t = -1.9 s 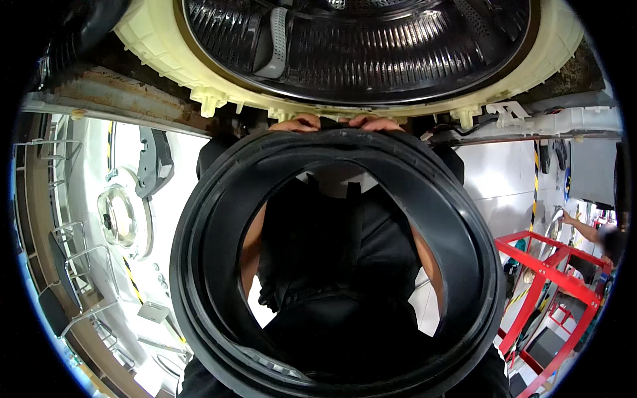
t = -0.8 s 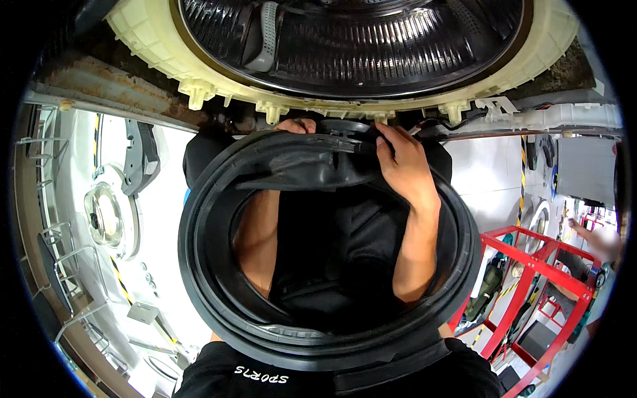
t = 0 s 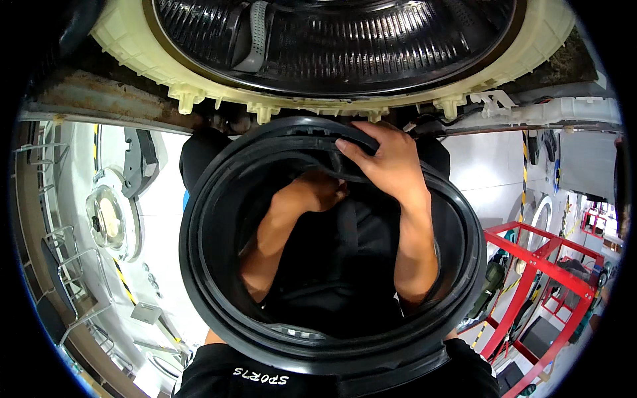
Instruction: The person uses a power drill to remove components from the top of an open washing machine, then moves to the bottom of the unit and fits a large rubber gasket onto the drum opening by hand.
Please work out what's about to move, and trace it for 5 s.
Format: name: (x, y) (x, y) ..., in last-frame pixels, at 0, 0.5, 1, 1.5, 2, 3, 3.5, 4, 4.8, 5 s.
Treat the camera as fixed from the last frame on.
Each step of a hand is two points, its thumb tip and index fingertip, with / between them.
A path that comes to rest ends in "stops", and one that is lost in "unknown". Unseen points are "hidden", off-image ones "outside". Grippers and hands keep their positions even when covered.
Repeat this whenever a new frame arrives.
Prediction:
large black rubber gasket ring: (332, 249) (331, 260) (334, 261) (332, 263) (321, 258) (329, 260) (329, 251) (328, 245) (325, 237) (324, 235)
left hand: (347, 193)/(340, 190) (289, 167)/(285, 159) (301, 170)/(291, 163) (309, 175)/(308, 163) (299, 172)/(300, 163) (301, 161)/(304, 148) (294, 143)/(298, 131) (296, 146)/(299, 131) (295, 126)/(301, 113) (297, 124)/(303, 114)
right hand: (344, 145)/(355, 127) (348, 166)/(348, 146) (352, 168)/(358, 159) (357, 172)/(361, 159) (359, 169)/(358, 153) (359, 156)/(358, 145) (350, 144)/(356, 132) (347, 142)/(345, 133) (347, 127)/(347, 112) (350, 126)/(350, 115)

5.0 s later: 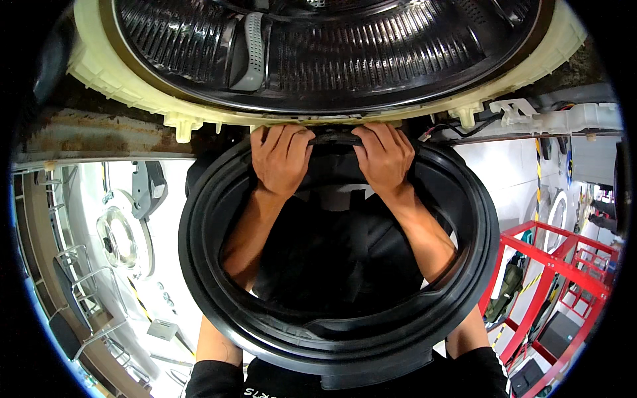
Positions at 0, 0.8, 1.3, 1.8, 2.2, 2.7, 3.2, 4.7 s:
large black rubber gasket ring: (338, 259) (346, 250) (345, 248) (344, 251) (340, 250) stops
left hand: (304, 143)/(309, 134) (296, 148)/(300, 142) (299, 151)/(300, 144) (297, 148)/(297, 139) (301, 144)/(302, 137) (301, 152)/(305, 143) (303, 152)/(308, 141) (303, 139)/(304, 131)

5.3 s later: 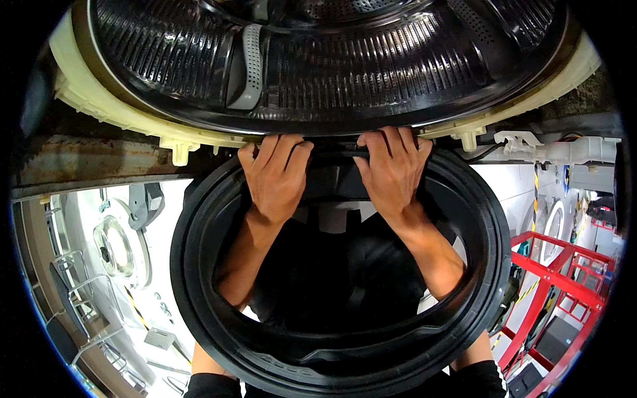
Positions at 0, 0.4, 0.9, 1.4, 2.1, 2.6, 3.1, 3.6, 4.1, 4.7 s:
left hand: (301, 156)/(307, 148) (299, 152)/(305, 143) (304, 152)/(305, 124) (309, 161)/(317, 137) (307, 151)/(308, 125) (311, 154)/(306, 133) (308, 157)/(304, 135) (309, 152)/(302, 135) (308, 145)/(305, 135) (310, 155)/(302, 137)
right hand: (361, 154)/(367, 142) (365, 146)/(363, 141) (361, 156)/(352, 147) (357, 155)/(348, 144) (358, 160)/(366, 133) (355, 161)/(370, 137) (350, 156)/(364, 136) stops

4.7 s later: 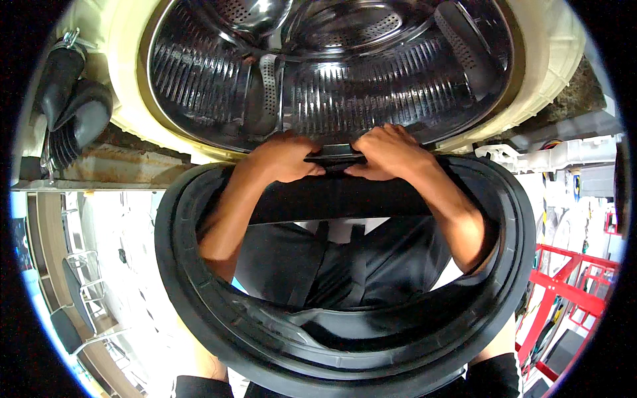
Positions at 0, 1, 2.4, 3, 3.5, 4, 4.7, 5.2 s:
large black rubber gasket ring: (345, 277) (343, 277) (347, 261) (344, 277) (341, 280) (347, 282) (358, 284) (362, 281)
left hand: (320, 173)/(313, 156) (320, 173)/(316, 152) (312, 175)/(303, 151) (323, 170)/(304, 147) (325, 167)/(304, 147) (324, 168)/(304, 148) (363, 159)/(366, 156) (366, 168)/(367, 153)
right hand: (356, 172)/(369, 155) (336, 172)/(356, 151) (333, 173)/(358, 150) (378, 167)/(384, 156) (405, 186)/(411, 172) (406, 178)/(406, 165) (407, 165)/(404, 160) (410, 164)/(405, 158)

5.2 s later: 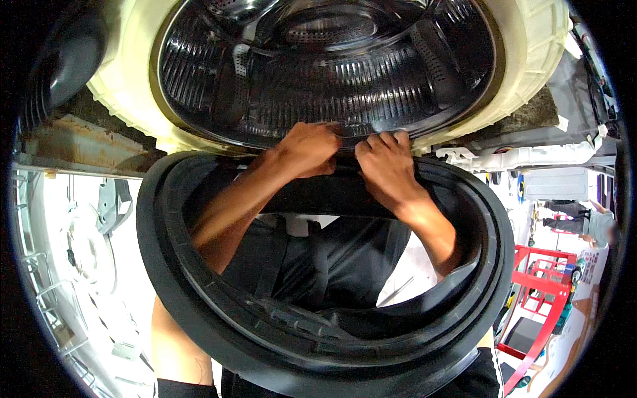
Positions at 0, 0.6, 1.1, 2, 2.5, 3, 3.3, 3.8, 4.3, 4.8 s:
large black rubber gasket ring: (325, 273) (323, 272) (322, 272) (322, 274) (327, 258) (334, 257) (326, 258) (329, 259) (327, 235) (330, 244)
left hand: (326, 162)/(327, 149) (330, 162)/(328, 152) (331, 158)/(327, 146) (336, 165)/(331, 147) (341, 163)/(331, 145) (348, 163)/(343, 146) (338, 159)/(327, 145) (362, 151)/(345, 147) (358, 148)/(350, 136) (350, 147)/(353, 141)
right hand: (369, 160)/(365, 154) (366, 158)/(361, 154) (366, 153)/(360, 147) (365, 158)/(361, 154) (364, 152)/(362, 144) (413, 171)/(420, 164) (396, 160)/(400, 157) (392, 149)/(397, 151) (387, 150)/(394, 149) (387, 149)/(392, 148)

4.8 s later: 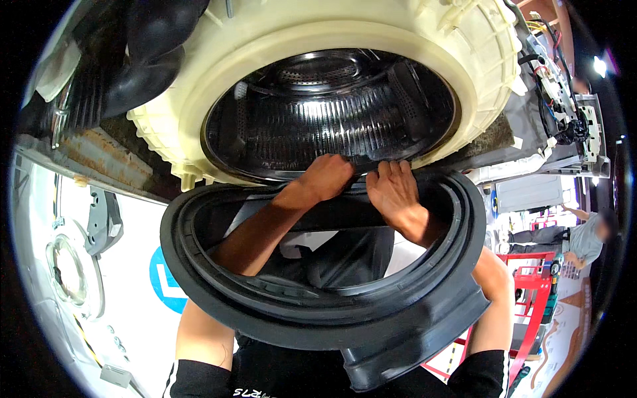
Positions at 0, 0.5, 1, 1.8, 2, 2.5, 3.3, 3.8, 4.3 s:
large black rubber gasket ring: (325, 265) (328, 260) (326, 267) (324, 261) (330, 266) (329, 263) (319, 262) (303, 232) (285, 150)
left hand: (342, 179)/(344, 175) (349, 184)/(345, 172) (349, 190)/(339, 176) (359, 185)/(345, 172) (371, 192)/(359, 181) (367, 190)/(353, 179) (364, 188)/(359, 177) (358, 189)/(361, 172) (362, 168)/(371, 151)
right hand: (374, 181)/(378, 180) (378, 182)/(383, 182) (378, 181)/(383, 185) (372, 181)/(377, 183) (383, 186)/(388, 188) (381, 186)/(386, 187) (400, 245)/(407, 223) (415, 204)/(430, 185) (412, 188)/(429, 171)

